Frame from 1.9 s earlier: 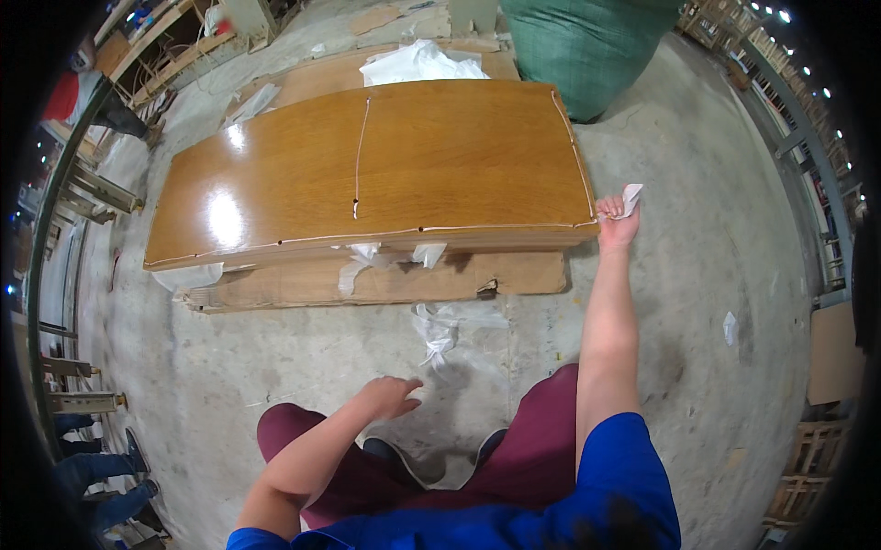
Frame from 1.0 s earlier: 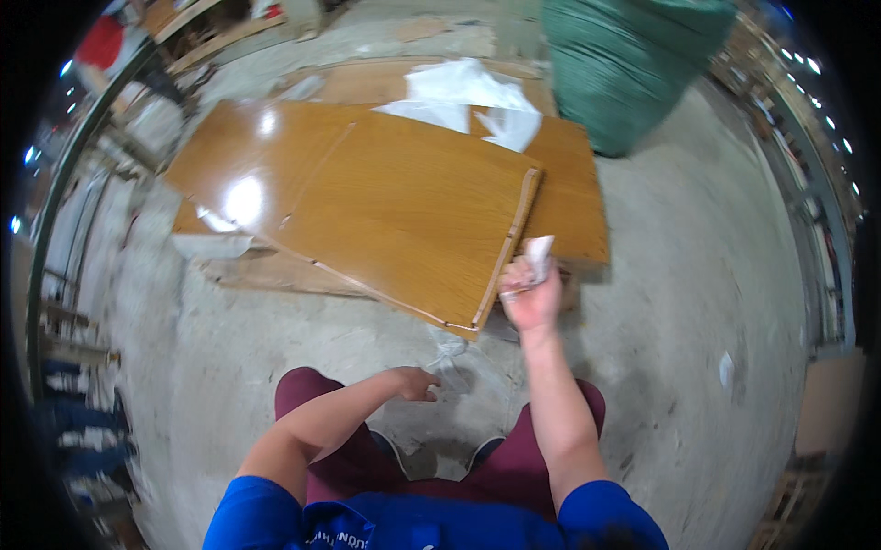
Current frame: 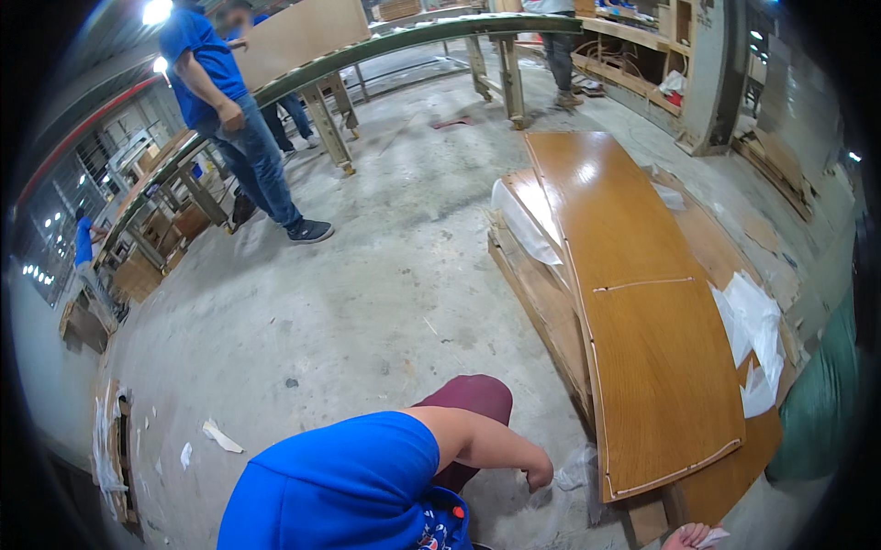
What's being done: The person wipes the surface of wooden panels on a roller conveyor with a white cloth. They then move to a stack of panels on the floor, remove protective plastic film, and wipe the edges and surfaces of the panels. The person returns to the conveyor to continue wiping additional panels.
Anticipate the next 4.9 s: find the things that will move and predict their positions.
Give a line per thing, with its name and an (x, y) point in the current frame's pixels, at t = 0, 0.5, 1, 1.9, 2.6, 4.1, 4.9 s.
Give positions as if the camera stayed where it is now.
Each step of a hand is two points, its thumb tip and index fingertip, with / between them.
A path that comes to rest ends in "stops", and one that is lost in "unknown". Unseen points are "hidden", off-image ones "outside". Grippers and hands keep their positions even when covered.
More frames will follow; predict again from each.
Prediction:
small white glue piping bag: (712, 538) outside outside outside outside (714, 532) (731, 497)
left hand: (525, 494)/(530, 487) (532, 495)/(540, 491) (532, 493)/(538, 487) (532, 493)/(540, 484) (532, 494)/(543, 486) (536, 483)/(547, 474) (568, 256)/(568, 240)
right hand: (722, 540)/(704, 546) outside/(730, 542) outside/(730, 538) outside/(725, 542) outside/(725, 549) (718, 544)/(732, 513) (737, 508)/(749, 479)

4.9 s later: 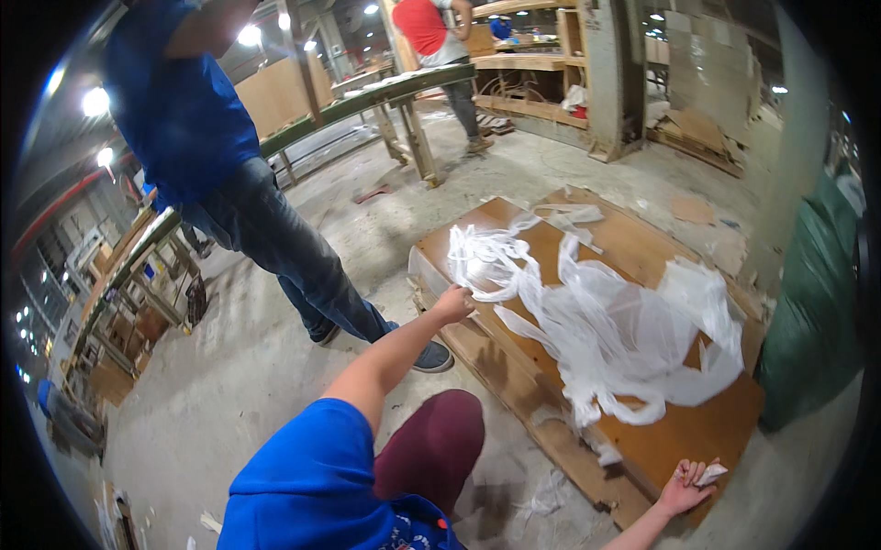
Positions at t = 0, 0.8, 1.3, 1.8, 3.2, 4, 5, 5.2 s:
small white glue piping bag: (710, 474) (708, 453) (706, 449) (704, 446) (696, 441) (714, 461) (712, 452) (701, 454)
bunch of white protective film: (606, 327) (584, 339) (583, 345) (582, 347) (635, 362) (686, 369) (698, 393) (679, 400)
left hand: (478, 306)/(476, 291) (473, 245)/(461, 240) (473, 247)/(464, 242) (503, 257)/(499, 254) (624, 366)/(615, 351) (709, 357)/(701, 334) (715, 376)/(725, 356) (693, 408)/(700, 385)
right hand: (721, 481)/(724, 452) (722, 462)/(713, 429) (721, 460)/(712, 428) (719, 458)/(710, 426) (710, 452)/(703, 422) (722, 475)/(721, 444) (721, 461)/(716, 436) (723, 467)/(718, 442)

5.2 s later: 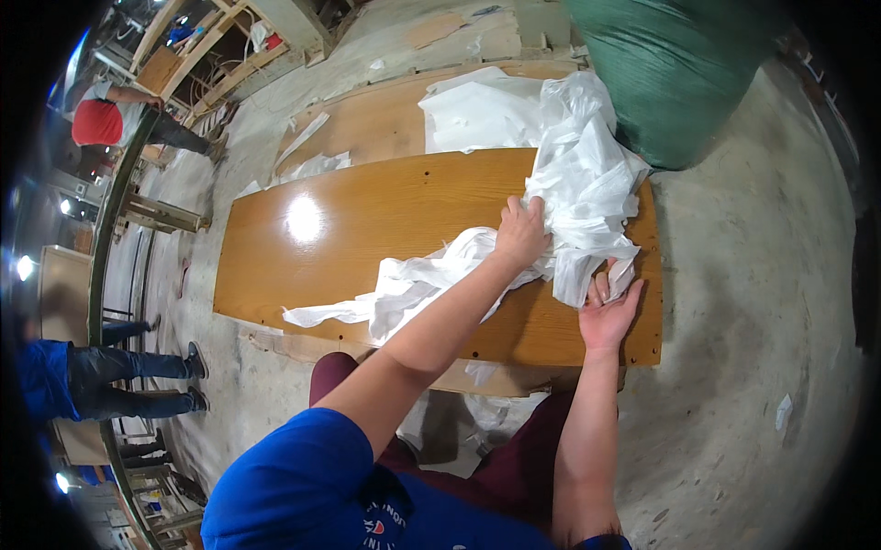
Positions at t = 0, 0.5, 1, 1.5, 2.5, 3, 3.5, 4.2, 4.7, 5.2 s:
small white glue piping bag: (603, 285) (621, 273) (656, 280) (672, 289) (624, 262) (320, 291) (242, 228) (239, 200) stops
bunch of white protective film: (544, 220) (456, 275) (485, 284) (361, 249) (394, 373) (265, 372) (271, 368) (250, 497) (255, 466) (260, 466)
left hand: (553, 236)/(541, 206) (422, 315)/(421, 287) (476, 322)/(470, 284) (353, 276)/(335, 265) (344, 371)/(347, 366) (246, 395)/(249, 385) (256, 388)/(260, 384) (258, 507)/(258, 509) (251, 483)/(249, 482) (251, 482)/(250, 481)
right hand: (645, 278)/(614, 259) (647, 273)/(614, 254) (674, 281)/(657, 257) (681, 283)/(670, 265) (642, 266)/(624, 236) (318, 286)/(302, 248) (234, 217)/(237, 219) (228, 197)/(242, 191) stops

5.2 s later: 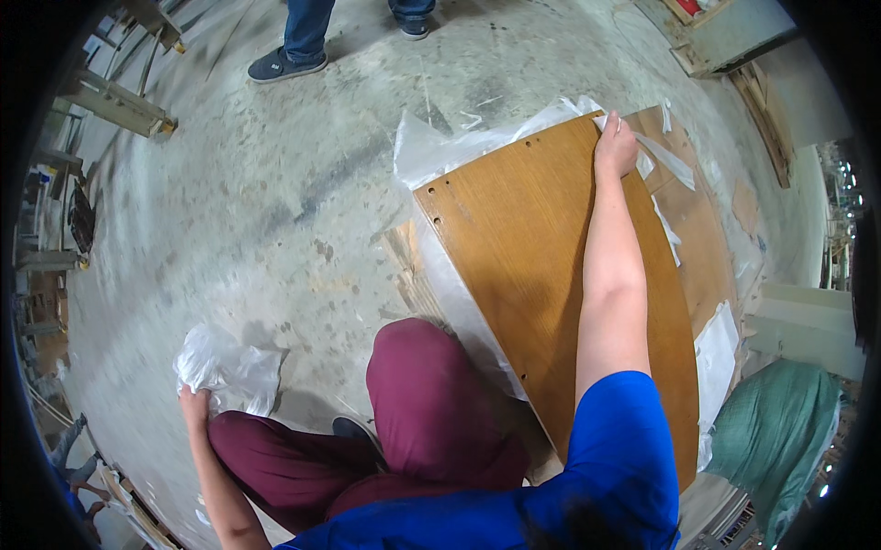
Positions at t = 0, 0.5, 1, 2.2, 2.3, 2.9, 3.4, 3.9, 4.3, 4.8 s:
small white glue piping bag: (606, 122) (567, 133) (545, 144) (454, 187) (454, 188) (457, 217) (471, 237) (516, 321) (543, 373) (539, 371)
bunch of white protective film: (223, 366) (228, 354) (236, 341) (238, 340) (240, 340) (239, 337) (279, 306) (312, 286) (355, 290) (364, 288)
left hand: (203, 389)/(195, 376) (210, 374)/(201, 364) (217, 362)/(212, 350) (221, 357)/(218, 343) (222, 357)/(218, 343) (223, 354)/(221, 344) (262, 321)/(259, 303) (310, 299)/(300, 285) (353, 292)/(359, 265) (355, 295)/(367, 281)
right hand: (612, 106)/(613, 121) (575, 118)/(576, 130) (552, 127)/(554, 142) (456, 169)/(465, 182) (455, 169)/(465, 182) (463, 202)/(468, 211) (474, 223)/(480, 234) (526, 311)/(526, 322) (555, 363)/(550, 370) (550, 363)/(545, 371)

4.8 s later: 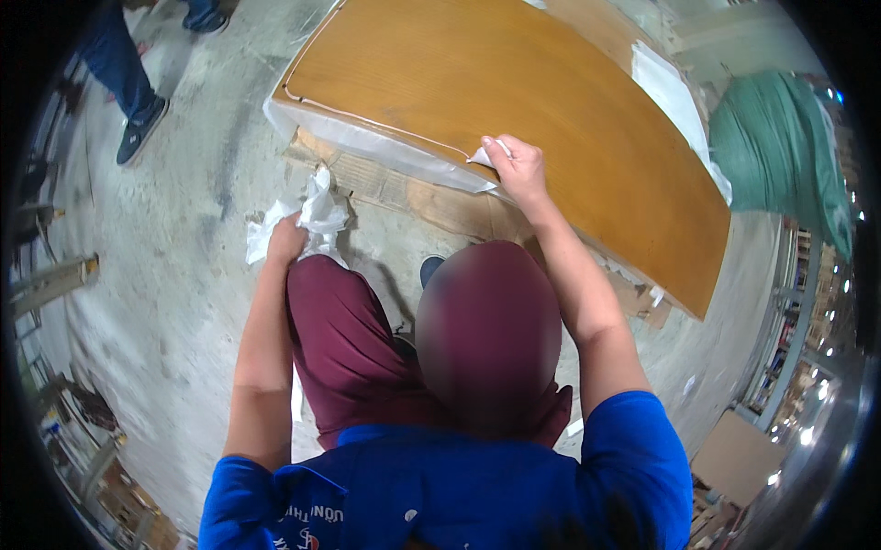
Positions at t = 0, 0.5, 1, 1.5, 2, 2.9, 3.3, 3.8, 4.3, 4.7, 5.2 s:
small white glue piping bag: (483, 155) (491, 156) (505, 166) (578, 210) (605, 228) (659, 272) (667, 284) (678, 295) (700, 317) (699, 317) (707, 317)
bunch of white protective film: (306, 220) (292, 258) (344, 244) (401, 243) (434, 219) (492, 240) (494, 233) (499, 241) (500, 231) (498, 221) (499, 220)
left hand: (301, 230)/(305, 214) (280, 290)/(279, 275) (333, 256)/(329, 242) (400, 243)/(398, 232) (444, 235)/(445, 223) (534, 252)/(519, 237) (531, 254)/(518, 235) (531, 249)/(526, 235) stops
right hand: (484, 139)/(491, 154) (491, 138)/(498, 153) (503, 152)/(507, 165) (583, 200)/(580, 209) (611, 220)/(607, 229) (665, 266)/(659, 273) (675, 279)/(668, 287) (686, 290)/(679, 296) (709, 313)/(701, 315) (708, 314)/(701, 318) (719, 316)/(710, 316)

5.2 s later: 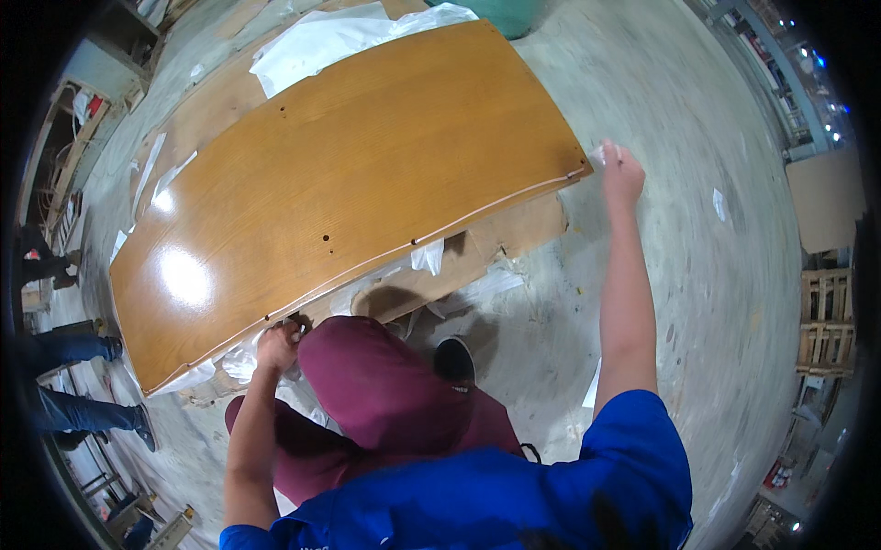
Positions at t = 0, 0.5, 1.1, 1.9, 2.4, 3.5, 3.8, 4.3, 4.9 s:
small white glue piping bag: (599, 154) (523, 22) (493, 16) (527, 47) (543, 69) (596, 152) (575, 128) (292, 98) (289, 98)
right hand: (610, 134)/(606, 146) (527, 7)/(521, 18) (485, 3)/(496, 9) (518, 34)/(530, 42) (536, 56)/(547, 67) (591, 138)/(604, 152) (571, 112)/(565, 122) (281, 86)/(293, 93) (275, 87)/(295, 88)

